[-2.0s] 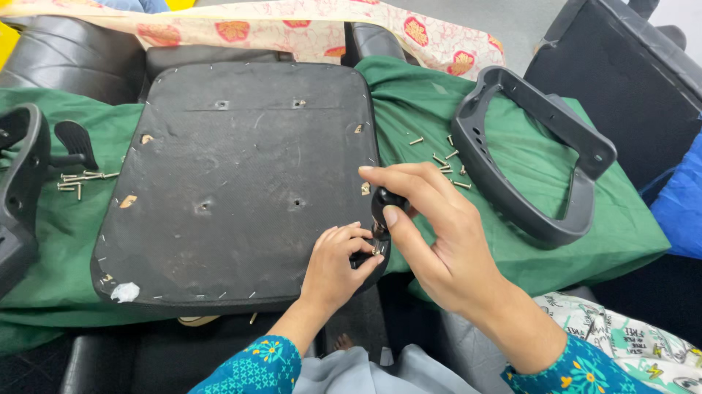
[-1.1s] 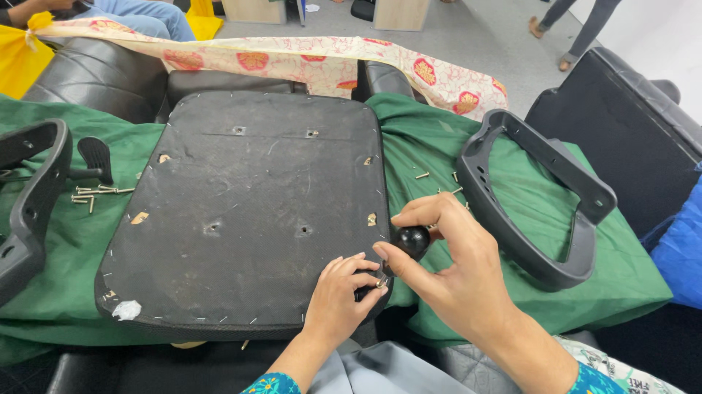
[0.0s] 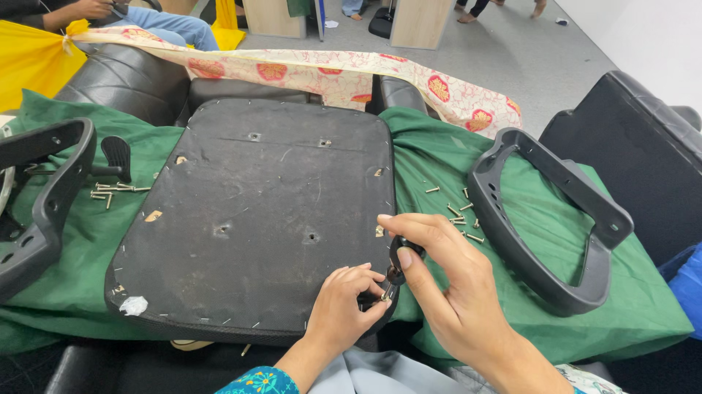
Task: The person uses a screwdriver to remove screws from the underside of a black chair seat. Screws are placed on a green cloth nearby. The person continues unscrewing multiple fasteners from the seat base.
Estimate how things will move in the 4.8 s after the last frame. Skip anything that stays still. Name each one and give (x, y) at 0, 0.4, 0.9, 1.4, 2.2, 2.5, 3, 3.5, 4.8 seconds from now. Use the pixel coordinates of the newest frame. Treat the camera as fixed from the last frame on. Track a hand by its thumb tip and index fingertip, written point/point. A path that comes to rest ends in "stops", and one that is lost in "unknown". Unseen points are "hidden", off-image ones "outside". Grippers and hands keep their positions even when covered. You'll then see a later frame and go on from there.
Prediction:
right hand: (405, 254)/(390, 227) (414, 250)/(393, 216) (404, 252)/(398, 221) (412, 246)/(402, 219) (394, 266)/(389, 226) (407, 251)/(395, 222) (415, 245)/(400, 214) (403, 247)/(407, 217) (404, 246)/(398, 220)

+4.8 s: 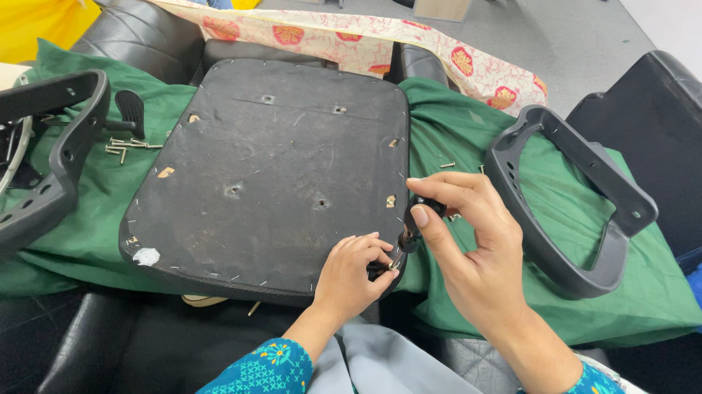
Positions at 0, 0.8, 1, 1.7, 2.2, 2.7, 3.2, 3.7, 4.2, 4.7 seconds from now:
right hand: (419, 210)/(415, 184) (439, 200)/(422, 174) (432, 192)/(421, 168) (411, 207)/(439, 210) (441, 198)/(420, 183) (439, 202)/(411, 167) (434, 217)/(413, 191) (420, 213)/(423, 181) (420, 216)/(423, 188) (419, 221)/(409, 193)

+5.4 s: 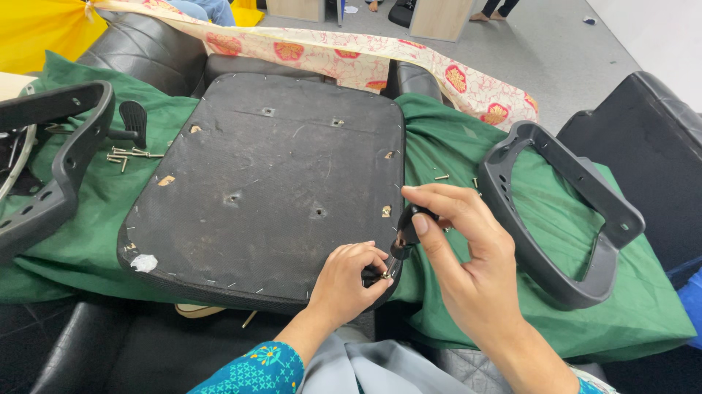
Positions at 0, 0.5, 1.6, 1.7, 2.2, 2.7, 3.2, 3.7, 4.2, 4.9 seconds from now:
right hand: (419, 220)/(411, 194) (422, 219)/(411, 195) (428, 224)/(416, 195) (425, 223)/(416, 194) (434, 224)/(420, 198) (420, 229)/(419, 199) (417, 228)/(416, 199) (415, 227)/(415, 197) (428, 221)/(421, 193) (418, 222)/(416, 198)

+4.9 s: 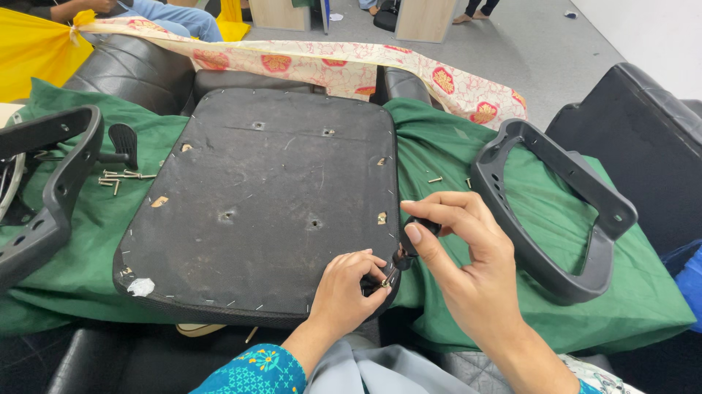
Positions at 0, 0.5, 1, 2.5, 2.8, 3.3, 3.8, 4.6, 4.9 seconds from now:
left hand: (384, 288)/(375, 283) (386, 289)/(374, 283) (388, 290)/(378, 278) (392, 301)/(381, 262) stops
right hand: (413, 230)/(410, 206) (421, 227)/(413, 201) (427, 224)/(414, 195) (426, 227)/(415, 197) (427, 223)/(418, 196) (421, 225)/(416, 195) (431, 222)/(418, 194) (417, 222)/(411, 197) (427, 217)/(413, 189)

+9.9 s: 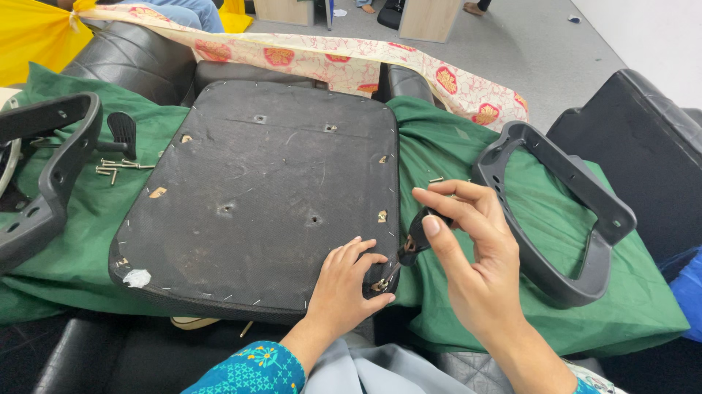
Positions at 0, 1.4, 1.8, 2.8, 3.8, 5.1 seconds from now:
right hand: (429, 221)/(420, 194) (441, 218)/(420, 193) (429, 223)/(422, 201) (441, 221)/(424, 195) (451, 224)/(431, 195) (437, 221)/(420, 195)

